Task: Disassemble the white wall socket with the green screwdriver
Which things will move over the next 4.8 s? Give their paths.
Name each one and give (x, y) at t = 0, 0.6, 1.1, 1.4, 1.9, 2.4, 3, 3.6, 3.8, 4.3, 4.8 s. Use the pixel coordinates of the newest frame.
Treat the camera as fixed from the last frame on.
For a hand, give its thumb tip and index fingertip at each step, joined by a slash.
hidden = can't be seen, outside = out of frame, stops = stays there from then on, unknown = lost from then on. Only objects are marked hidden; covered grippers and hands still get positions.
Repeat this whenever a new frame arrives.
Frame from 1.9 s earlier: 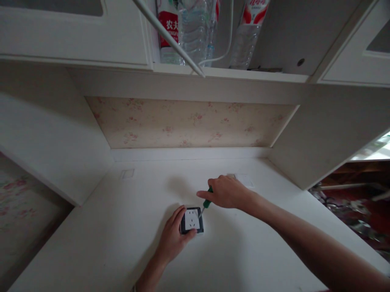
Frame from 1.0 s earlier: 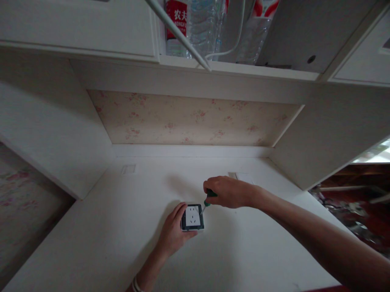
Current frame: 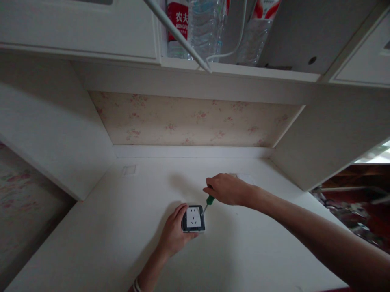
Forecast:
right hand: (206, 192)/(209, 190) (208, 206)/(201, 201) (206, 204)/(201, 195) (210, 202)/(201, 192) (206, 197)/(205, 186) (206, 194)/(206, 193) (206, 197)/(205, 194) (207, 200)/(203, 195) (208, 212)/(198, 198) (207, 201)/(203, 198) (206, 205)/(201, 194)

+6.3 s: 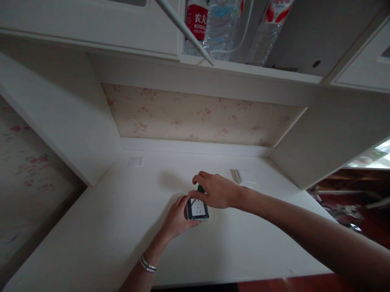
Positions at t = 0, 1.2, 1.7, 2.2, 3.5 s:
green-handled screwdriver: (200, 191) (197, 191) (197, 191) (192, 195) (193, 196)
right hand: (194, 190)/(197, 185) (197, 194)/(189, 192) (191, 184)/(191, 176) (188, 187)/(187, 186) (193, 196)/(178, 191)

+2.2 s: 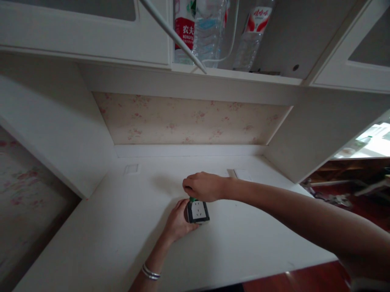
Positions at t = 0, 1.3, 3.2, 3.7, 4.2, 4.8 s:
right hand: (187, 191)/(187, 190) (192, 200)/(178, 195) (186, 196)/(186, 192) (189, 199)/(182, 192) (187, 203)/(183, 192) (192, 207)/(182, 197)

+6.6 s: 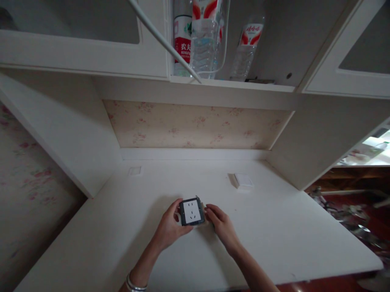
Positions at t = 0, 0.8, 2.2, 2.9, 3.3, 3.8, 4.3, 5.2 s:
left hand: (192, 226)/(184, 200) (181, 209)/(178, 200) (179, 211)/(178, 205) (179, 209)/(179, 206) (182, 212)/(177, 202) (182, 213)/(182, 209) (182, 211)/(181, 211) (177, 212)/(178, 214)
right hand: (208, 211)/(204, 208) (199, 207)/(195, 202) (198, 210)/(194, 207) (198, 210)/(195, 207) (198, 211)/(195, 204) (197, 212)/(194, 207) (196, 212)/(193, 208) (194, 216)/(189, 212)

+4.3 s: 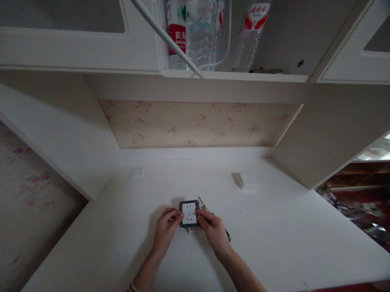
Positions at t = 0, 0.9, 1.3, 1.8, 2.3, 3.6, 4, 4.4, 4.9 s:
green-handled screwdriver: (226, 232) (226, 232) (226, 232) (226, 232) (226, 232) (226, 232) (226, 232) (211, 218) (213, 216)
white socket with dark rim: (189, 213) (188, 216) (189, 214) (189, 211) (188, 212) (137, 166) (141, 165) stops
white socket back box: (196, 228) (196, 228) (196, 228) (196, 228) (196, 228) (196, 228) (196, 228) (191, 206) (159, 172)
small dark screw: (193, 213) (191, 218) (192, 218) (192, 215) hidden (133, 196) (143, 195) (145, 197) (145, 197)
left hand: (183, 215)/(182, 215) (177, 216)/(179, 218) (179, 213)/(177, 219) (189, 218)/(190, 215) (187, 216)/(192, 212) (137, 191)/(136, 191) (147, 199)/(148, 195) (188, 222)/(195, 216) (153, 179)/(156, 179)
right hand: (198, 216)/(195, 212) (195, 221)/(190, 217) (196, 221)/(192, 216) (197, 218)/(195, 212) (194, 219)/(191, 213) (144, 173)/(146, 168) (190, 182)/(188, 179) (218, 232)/(215, 219) (218, 231)/(214, 217)

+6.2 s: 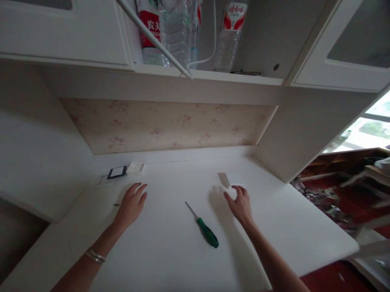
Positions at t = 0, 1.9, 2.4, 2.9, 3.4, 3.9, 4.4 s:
green-handled screwdriver: (202, 225) (202, 225) (202, 225) (202, 225) (202, 225) (203, 227) (212, 223)
white light switch with box: (233, 179) (177, 238) (177, 235) stops
white switch cover frame: (235, 178) (175, 238) (176, 234) (145, 197) (155, 173) stops
right hand: (226, 193)/(231, 187) (182, 258)/(187, 234) (189, 252)/(189, 232) (197, 256)/(194, 248) (196, 259)/(192, 249) (204, 243)/(204, 229) (217, 231)/(215, 223)

